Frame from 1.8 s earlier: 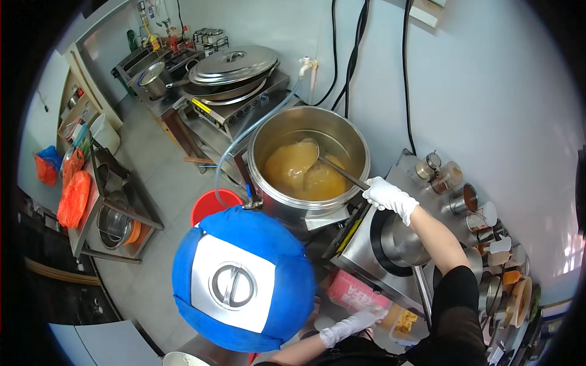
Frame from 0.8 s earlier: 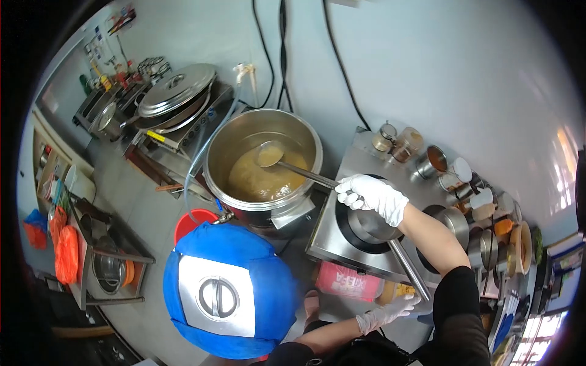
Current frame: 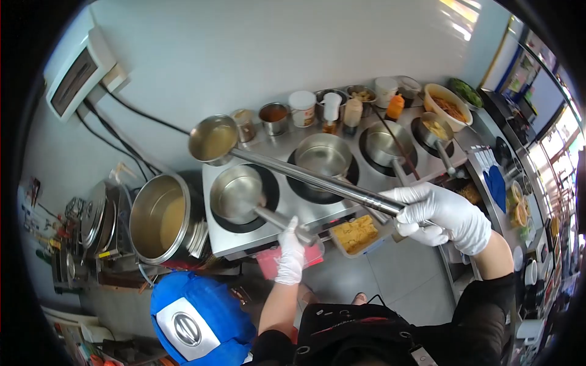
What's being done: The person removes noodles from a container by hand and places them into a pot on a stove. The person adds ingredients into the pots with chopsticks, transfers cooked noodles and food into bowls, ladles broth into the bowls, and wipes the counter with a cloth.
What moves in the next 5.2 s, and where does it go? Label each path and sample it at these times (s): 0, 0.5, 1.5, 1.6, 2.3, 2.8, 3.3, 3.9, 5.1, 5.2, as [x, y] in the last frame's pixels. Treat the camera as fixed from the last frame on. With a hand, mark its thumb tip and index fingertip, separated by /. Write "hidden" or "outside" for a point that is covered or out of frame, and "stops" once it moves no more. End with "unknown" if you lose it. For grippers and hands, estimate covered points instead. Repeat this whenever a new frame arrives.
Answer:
long-handled steel ladle: [279, 167] [483, 198] [546, 204] [549, 203] [548, 207] [547, 206] [547, 205] [548, 204] [551, 216] [551, 216]
steel saucepan: [240, 196] [296, 172] [505, 176] stops
left hand: [289, 219]/[296, 221] [343, 265]/[336, 258] [503, 202]/[501, 201] [506, 201]/[504, 201] stops
right hand: [401, 221]/[377, 205] [522, 257]/[512, 244] [553, 254]/[548, 250] [554, 247]/[550, 244] [551, 241]/[549, 236] [549, 241]/[547, 235] [549, 239]/[547, 235] [550, 238]/[549, 233] [549, 249]/[549, 243] [549, 249]/[549, 243]

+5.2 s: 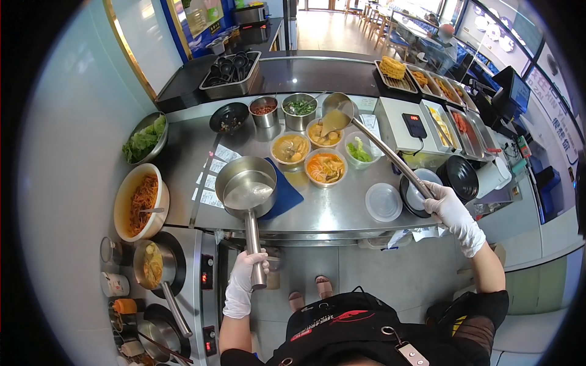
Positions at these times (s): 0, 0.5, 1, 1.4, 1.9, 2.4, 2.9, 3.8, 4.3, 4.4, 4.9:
long-handled steel ladle: [372, 136] [372, 134] [378, 144] [385, 169] [384, 176] [382, 172] [372, 170] [150, 289] outside hidden hidden
steel saucepan: [247, 189] [247, 190] [244, 192] [245, 197] [247, 204] [250, 206] [242, 212] hidden hidden hidden hidden
left hand: [265, 255]/[263, 251] [265, 255]/[264, 251] [262, 256]/[262, 251] [261, 258]/[260, 253] [264, 263]/[263, 257] [268, 264]/[265, 259] [273, 268]/[271, 264] outside outside outside outside
right hand: [427, 205]/[417, 185] [426, 201]/[417, 181] [442, 214]/[432, 195] [450, 255]/[443, 229] [442, 266]/[441, 237] [444, 262]/[443, 233] [462, 257]/[449, 230] [244, 290]/[213, 284] outside outside unknown

